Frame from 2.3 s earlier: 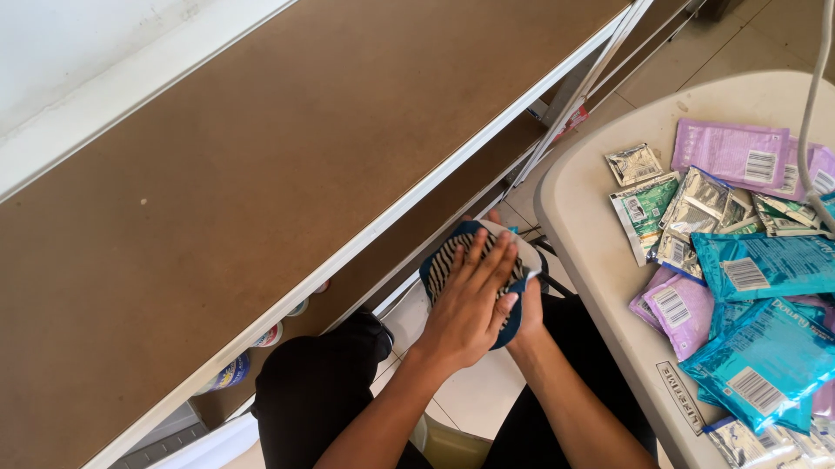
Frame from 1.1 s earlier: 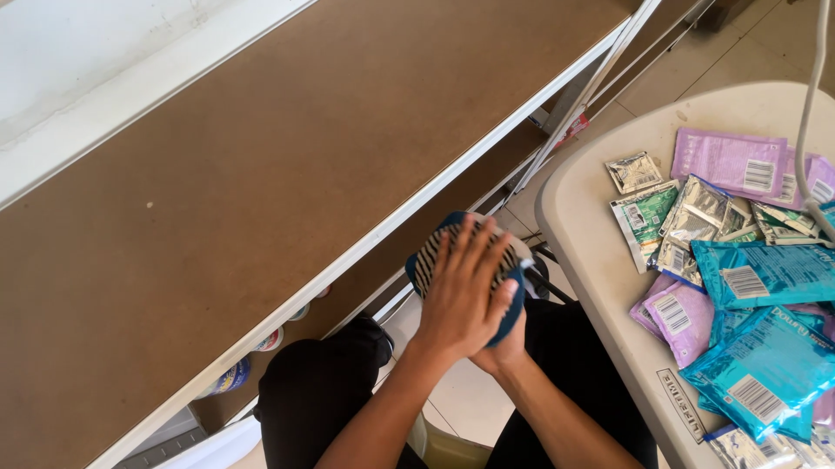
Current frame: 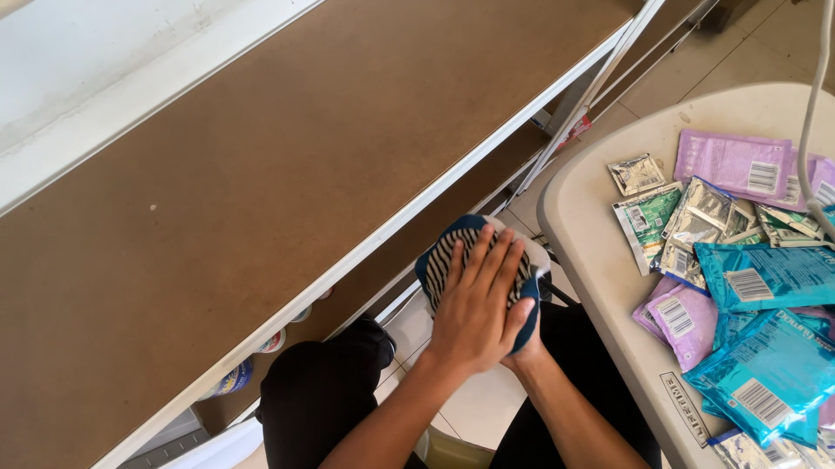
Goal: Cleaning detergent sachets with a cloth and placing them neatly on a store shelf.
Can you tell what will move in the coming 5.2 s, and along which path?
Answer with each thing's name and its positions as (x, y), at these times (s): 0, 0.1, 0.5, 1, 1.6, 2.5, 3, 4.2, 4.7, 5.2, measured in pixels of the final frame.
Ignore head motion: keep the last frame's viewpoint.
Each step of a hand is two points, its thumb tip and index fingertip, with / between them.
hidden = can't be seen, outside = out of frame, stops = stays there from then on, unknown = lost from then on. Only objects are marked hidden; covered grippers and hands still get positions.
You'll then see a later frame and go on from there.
striped cloth with blue trim: (478, 274) (476, 266) (477, 260) (434, 246) (432, 251) (452, 258) (459, 280) (432, 270) (445, 281) (449, 276)
teal floral Downy sachet: hidden hidden (480, 327) (467, 305) (469, 317) (474, 314) (478, 264) (487, 268) (484, 262) (466, 247)
left hand: (534, 301)/(520, 241) (532, 293)/(521, 242) (498, 259)/(477, 259) (424, 221)/(424, 220) (425, 228)/(415, 236) (447, 229)/(450, 261) (451, 245)/(435, 248) (408, 233)/(413, 235) (428, 246)/(441, 247) (497, 285)/(472, 269)
right hand: (530, 271)/(474, 269) (530, 273)/(475, 270) (487, 309)/(462, 295) (479, 323)/(451, 264) (467, 316)/(458, 281) (466, 297)/(466, 294) (487, 270)/(481, 257) (507, 263)/(497, 246) (487, 279)/(491, 262) (511, 260)/(479, 241)

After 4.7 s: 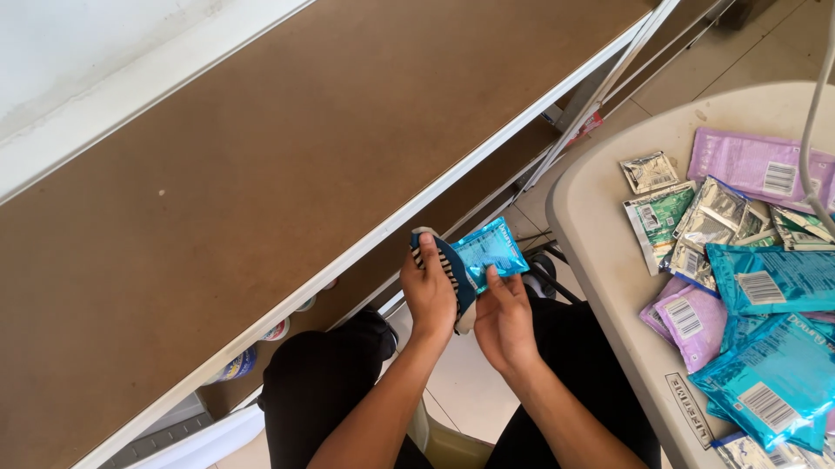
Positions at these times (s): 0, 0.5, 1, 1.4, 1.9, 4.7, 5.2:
striped cloth with blue trim: (449, 274) (453, 269) (429, 247) (449, 254) (468, 267) hidden hidden
teal floral Downy sachet: (488, 255) (470, 240) (483, 271) (506, 269) hidden outside outside
left hand: (431, 239)/(444, 240) (500, 278)/(476, 262) (466, 265)/(452, 230) (500, 276)/(485, 225) (517, 302)/(525, 261) unknown
right hand: (491, 272)/(495, 255) (515, 252)/(484, 233) (503, 261)/(472, 259) (529, 259)/(492, 254) (541, 257)/(489, 244) outside outside

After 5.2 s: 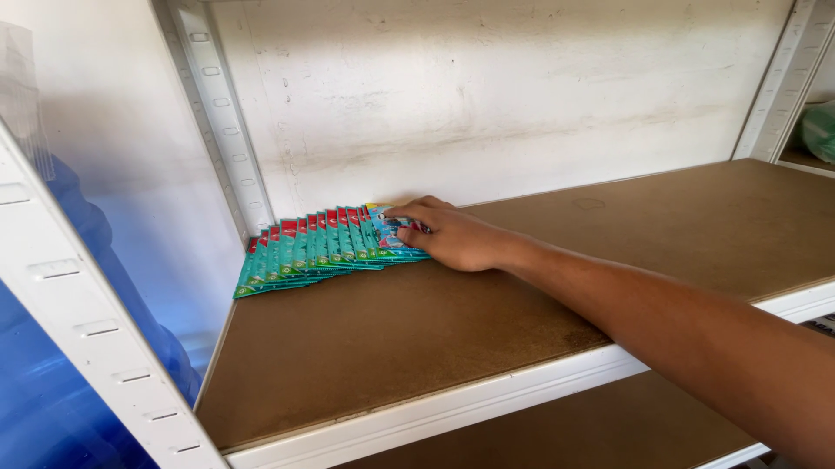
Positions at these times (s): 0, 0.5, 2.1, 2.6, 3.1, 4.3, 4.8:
teal floral Downy sachet: (394, 227) (434, 267) hidden hidden hidden hidden hidden
right hand: (398, 231)/(389, 211) (605, 240)/(634, 272) outside outside outside outside outside

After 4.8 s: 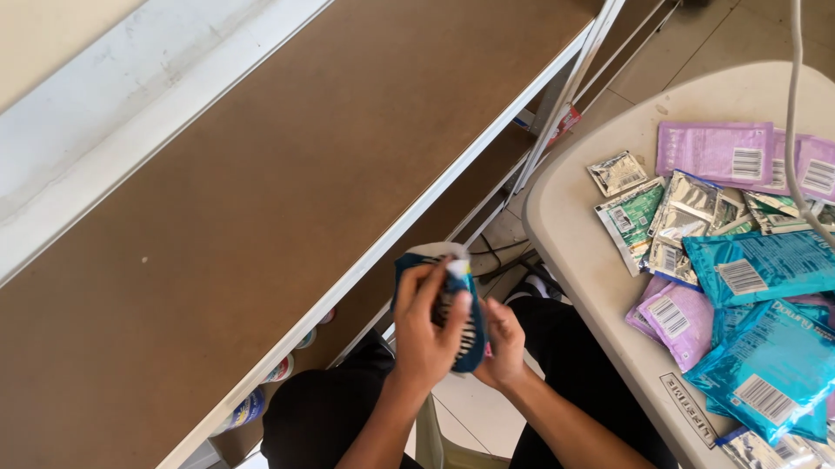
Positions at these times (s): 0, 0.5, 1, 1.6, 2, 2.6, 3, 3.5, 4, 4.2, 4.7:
striped cloth with blue trim: (444, 302) (461, 307) (474, 322) (469, 316) (465, 316) (459, 310) (459, 308) (450, 288) (454, 302) (442, 301) (436, 298)
teal floral Downy sachet: (478, 313) (476, 290) (475, 266) (474, 266) (474, 266) (484, 281) (492, 294) (504, 312) (482, 270) (487, 281) (483, 284)
left hand: (468, 298)/(453, 266) (487, 309)/(465, 254) (482, 315)/(467, 266) (474, 306)/(472, 259) (467, 300)/(456, 258) (483, 309)/(492, 271) (484, 305)/(480, 258) (493, 315)/(506, 290) (494, 312)/(515, 308) (484, 321)/(501, 323) (483, 320)/(505, 322)
right hand: (493, 301)/(451, 291) (509, 288)/(466, 274) (518, 279)/(470, 246) (517, 289)/(459, 279) (514, 294)/(452, 286) (519, 288)/(461, 277) (522, 284)/(466, 261) (534, 271)/(468, 248) (530, 264)/(466, 237) (551, 262)/(480, 233) (544, 263)/(467, 242)

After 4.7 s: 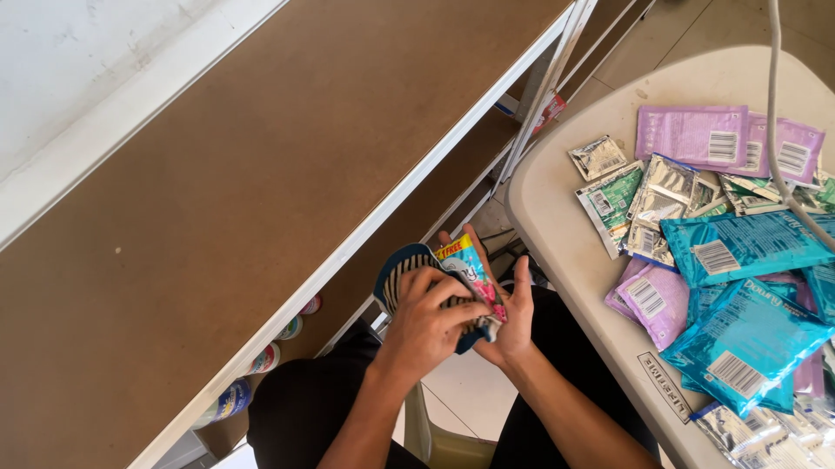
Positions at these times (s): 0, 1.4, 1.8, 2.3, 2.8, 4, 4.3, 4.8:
striped cloth with blue trim: (425, 290) (449, 281) (466, 303) (467, 308) (469, 309) (457, 300) (444, 283) (470, 304)
teal floral Downy sachet: (471, 276) (490, 322) (474, 247) (476, 255) (482, 265) (479, 260) (478, 254) (476, 244)
left hand: (472, 312)/(493, 314) (474, 269)/(451, 225) (514, 309)/(496, 259) (493, 299)/(470, 257) (479, 298)/(453, 257) (481, 288)/(451, 247) (490, 280)/(472, 233) (512, 308)/(490, 257)
right hand: (531, 255)/(455, 234) (519, 277)/(443, 269) (516, 272)/(460, 256) (517, 273)/(470, 259) (523, 279)/(473, 271) (524, 270)/(455, 255) (509, 282)/(458, 293) (531, 270)/(462, 260)

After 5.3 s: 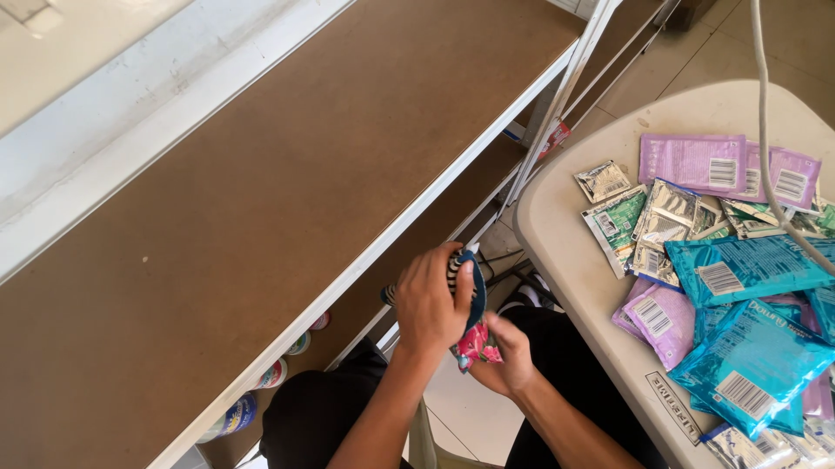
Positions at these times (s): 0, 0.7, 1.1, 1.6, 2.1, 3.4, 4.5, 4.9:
striped cloth with blue trim: (457, 281) (433, 287) (413, 281) (493, 330) (462, 298) (456, 289) (467, 308) (480, 321)
teal floral Downy sachet: (475, 336) (469, 324) (447, 288) (486, 280) (507, 313) (499, 319) (476, 294) (469, 291)
left hand: (467, 263)/(460, 250) (467, 288)/(445, 276) (442, 273)/(424, 261) (514, 366)/(524, 320) (504, 327)/(493, 273) (492, 310)/(482, 256) (488, 310)/(486, 298) (495, 327)/(495, 312)
right hand: (489, 321)/(450, 306) (492, 315)/(463, 296) (488, 281)/(467, 280) (517, 274)/(470, 249) (525, 278)/(473, 264) (535, 261)/(468, 249) (533, 268)/(467, 239) (530, 269)/(463, 241)

